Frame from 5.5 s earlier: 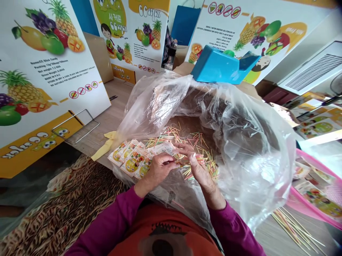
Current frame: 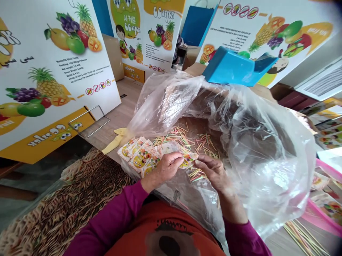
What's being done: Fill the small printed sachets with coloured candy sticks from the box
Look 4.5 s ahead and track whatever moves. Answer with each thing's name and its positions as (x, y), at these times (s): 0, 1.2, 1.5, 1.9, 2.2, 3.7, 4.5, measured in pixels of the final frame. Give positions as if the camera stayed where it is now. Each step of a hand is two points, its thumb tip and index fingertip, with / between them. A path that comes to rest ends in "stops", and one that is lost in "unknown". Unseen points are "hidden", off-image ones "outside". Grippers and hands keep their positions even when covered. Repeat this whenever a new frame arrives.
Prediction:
stack of filled printed sachets: (141, 156) (141, 159) (142, 162) (135, 163) (124, 166) (152, 168) (145, 172)
left hand: (184, 159)/(178, 166) (144, 147)/(135, 148) (149, 156)/(139, 152) (137, 161)/(130, 156) (128, 168)/(118, 163) (159, 184)/(152, 155) (159, 186)/(136, 153)
right hand: (194, 159)/(191, 157) (152, 166)/(151, 169) (149, 168)/(147, 168) (143, 174)/(142, 170) (129, 176)/(133, 157) (156, 178)/(154, 162) (156, 178)/(151, 166)

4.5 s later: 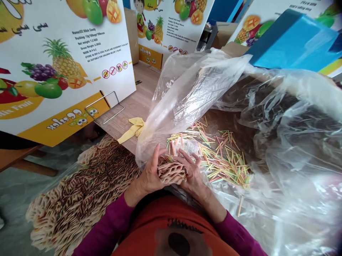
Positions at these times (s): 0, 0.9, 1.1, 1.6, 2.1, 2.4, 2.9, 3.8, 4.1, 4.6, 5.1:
stack of filled printed sachets: (172, 171) (175, 168) (178, 164) (167, 167) (102, 168) (70, 169) (77, 180) (82, 174) (81, 178) (80, 177) (81, 170)
left hand: (178, 183)/(157, 147) (182, 185)/(161, 143) (182, 180)/(162, 140) (168, 180)/(141, 151) (65, 187)/(66, 184) (74, 190)/(74, 187) (74, 190)/(74, 188) (72, 186)/(76, 172) (73, 186)/(75, 173) (76, 185)/(75, 174) (77, 186)/(78, 174)
right hand: (174, 173)/(169, 161) (176, 172)/(180, 153) (176, 171)/(181, 149) (170, 165)/(161, 158) unknown

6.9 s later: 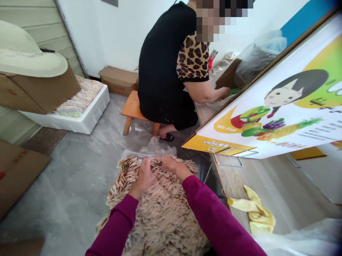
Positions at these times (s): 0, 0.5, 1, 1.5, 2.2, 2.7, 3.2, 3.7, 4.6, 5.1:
left hand: (154, 172)/(156, 163) (156, 166)/(158, 160) (156, 165)/(160, 155) (165, 164)/(161, 149) (255, 206)/(248, 197) (258, 199)/(253, 197) outside outside outside outside
right hand: (162, 164)/(155, 163) (164, 159)/(161, 153) (176, 174)/(170, 163) outside outside outside outside outside unknown

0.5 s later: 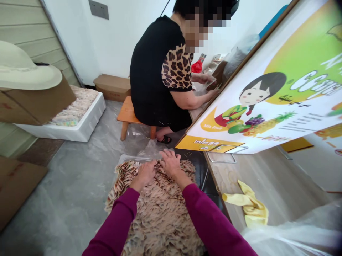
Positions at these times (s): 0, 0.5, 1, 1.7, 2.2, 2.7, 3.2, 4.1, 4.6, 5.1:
left hand: (153, 169)/(155, 163) (153, 168)/(156, 158) (162, 166)/(157, 152) (249, 200)/(242, 192) (252, 192)/(246, 191) (263, 251)/outside outside outside outside outside
right hand: (161, 162)/(158, 156) (173, 175)/(166, 165) outside outside outside outside outside unknown

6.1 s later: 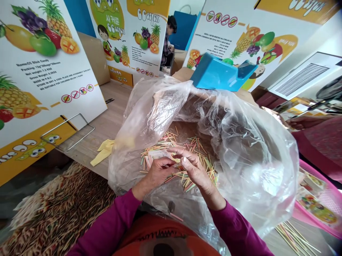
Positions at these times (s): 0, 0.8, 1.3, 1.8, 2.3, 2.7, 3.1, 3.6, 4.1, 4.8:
small printed sachet: (175, 163) (64, 167) (165, 157) (174, 141) (183, 140) (196, 143) (181, 130) (178, 129) (175, 142) (200, 224)
loose heap of coloured candy sticks: (183, 158) (183, 158) (183, 158) (183, 161) (184, 164) (190, 166) (188, 164) (184, 166) stops
large clear plastic liner bag: (206, 146) (206, 146) (206, 146) (206, 146) (206, 146) (206, 146) (200, 145) (199, 145) (182, 145) (182, 145)
left hand: (183, 168)/(178, 169) (86, 157)/(89, 160) (151, 152)/(150, 156) (160, 142)/(159, 140) (166, 139)/(163, 140) (181, 142)/(176, 148) (170, 130)/(167, 134) (168, 129)/(165, 134) (161, 142)/(156, 144) (197, 223)/(196, 228)
right hand: (182, 158)/(168, 151) (195, 173)/(196, 172) (176, 142)/(176, 133) unknown

